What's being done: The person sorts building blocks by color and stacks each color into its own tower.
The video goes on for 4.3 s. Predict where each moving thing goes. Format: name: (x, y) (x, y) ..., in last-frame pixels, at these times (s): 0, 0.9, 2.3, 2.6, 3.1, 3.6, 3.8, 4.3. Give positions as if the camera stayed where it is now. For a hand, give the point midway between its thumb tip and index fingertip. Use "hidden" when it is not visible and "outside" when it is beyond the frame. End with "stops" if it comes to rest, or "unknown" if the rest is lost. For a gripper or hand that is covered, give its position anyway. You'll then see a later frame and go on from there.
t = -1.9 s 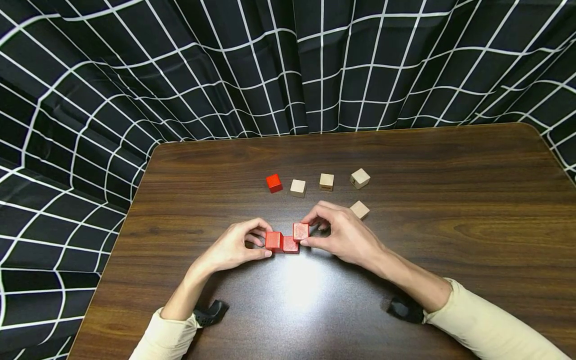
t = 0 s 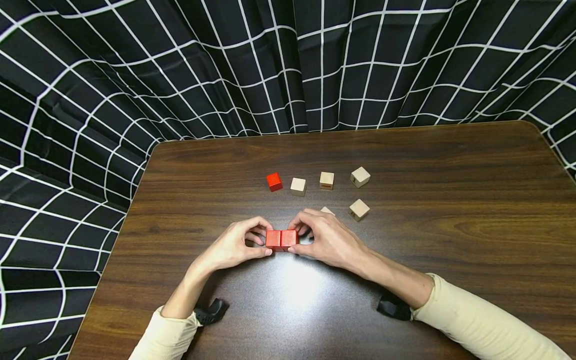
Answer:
right hand: (296, 241) (294, 211) (280, 176) stops

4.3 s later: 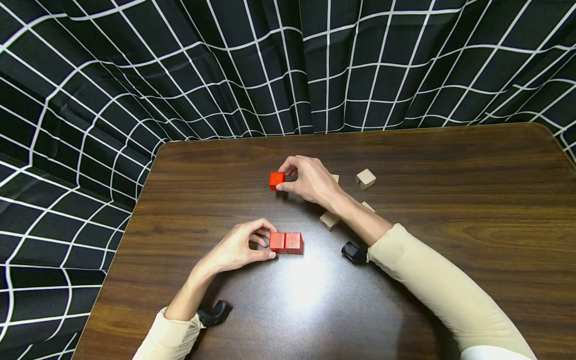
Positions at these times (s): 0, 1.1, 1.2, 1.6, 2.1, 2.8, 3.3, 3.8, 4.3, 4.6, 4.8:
red wooden cube: (276, 181) (280, 201) (280, 203) (281, 214) (283, 229) (281, 238) stops
left hand: (282, 246) (280, 245) (280, 245) (280, 245) (281, 246) (281, 246) (281, 246) (281, 246) (281, 239) (288, 234) (293, 230)
right hand: (284, 181) (288, 202) (288, 205) (289, 217) (291, 231) (290, 242) (290, 242) (289, 241) (295, 233) (303, 228) (310, 225)

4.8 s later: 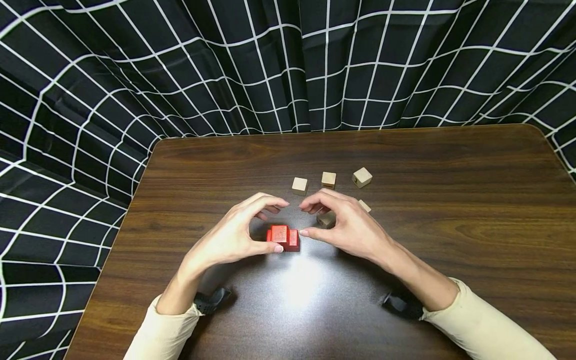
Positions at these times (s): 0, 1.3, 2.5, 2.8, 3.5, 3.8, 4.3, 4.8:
plain wooden cube: (364, 206) (364, 206) (362, 209) (365, 209) (369, 210) (371, 210) (375, 209) (376, 219)
left hand: (291, 227) (356, 217) (364, 211) (368, 212) (368, 209) (370, 209) (375, 209) (377, 220)
right hand: (307, 223) (375, 202) (374, 205) (373, 207) (380, 209) (381, 208) (385, 209) (386, 219)

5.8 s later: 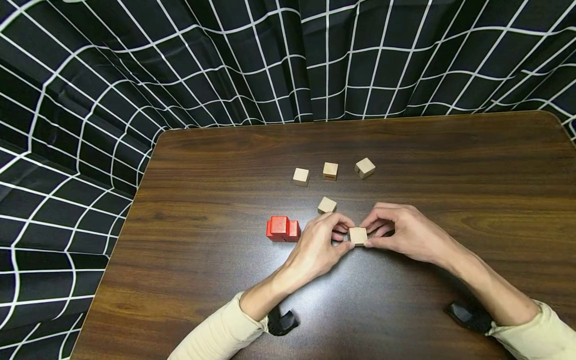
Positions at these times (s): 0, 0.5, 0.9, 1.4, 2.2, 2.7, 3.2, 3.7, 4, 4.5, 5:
plain wooden cube: (327, 206) (327, 206) (327, 206) (327, 206) (327, 206) (325, 206) (326, 206) (327, 203) (332, 200) (342, 202) (351, 211)
right hand: (370, 238) (366, 243) (366, 244) (366, 226) (344, 202) (334, 202) (334, 206) (336, 202) (342, 199) (354, 204) (363, 214)

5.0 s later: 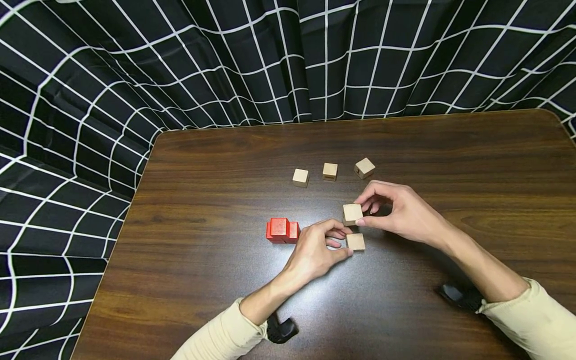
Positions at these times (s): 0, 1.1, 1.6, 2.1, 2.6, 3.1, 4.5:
plain wooden cube: (352, 214) (356, 234) stops
right hand: (363, 215) (369, 236) (369, 239) (365, 238) (365, 238) (365, 238) (376, 170)

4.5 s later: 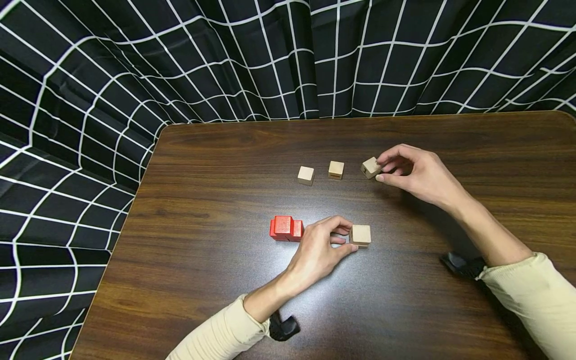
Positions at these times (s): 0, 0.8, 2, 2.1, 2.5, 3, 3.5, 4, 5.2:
plain wooden cube: (371, 167) (372, 168) (373, 171) (376, 171) (383, 180) (390, 195) (390, 214) (384, 230) (378, 239)
right hand: (384, 170) (380, 166) (381, 170) (383, 171) (392, 179) (398, 195) (400, 217) (390, 233) (384, 243)

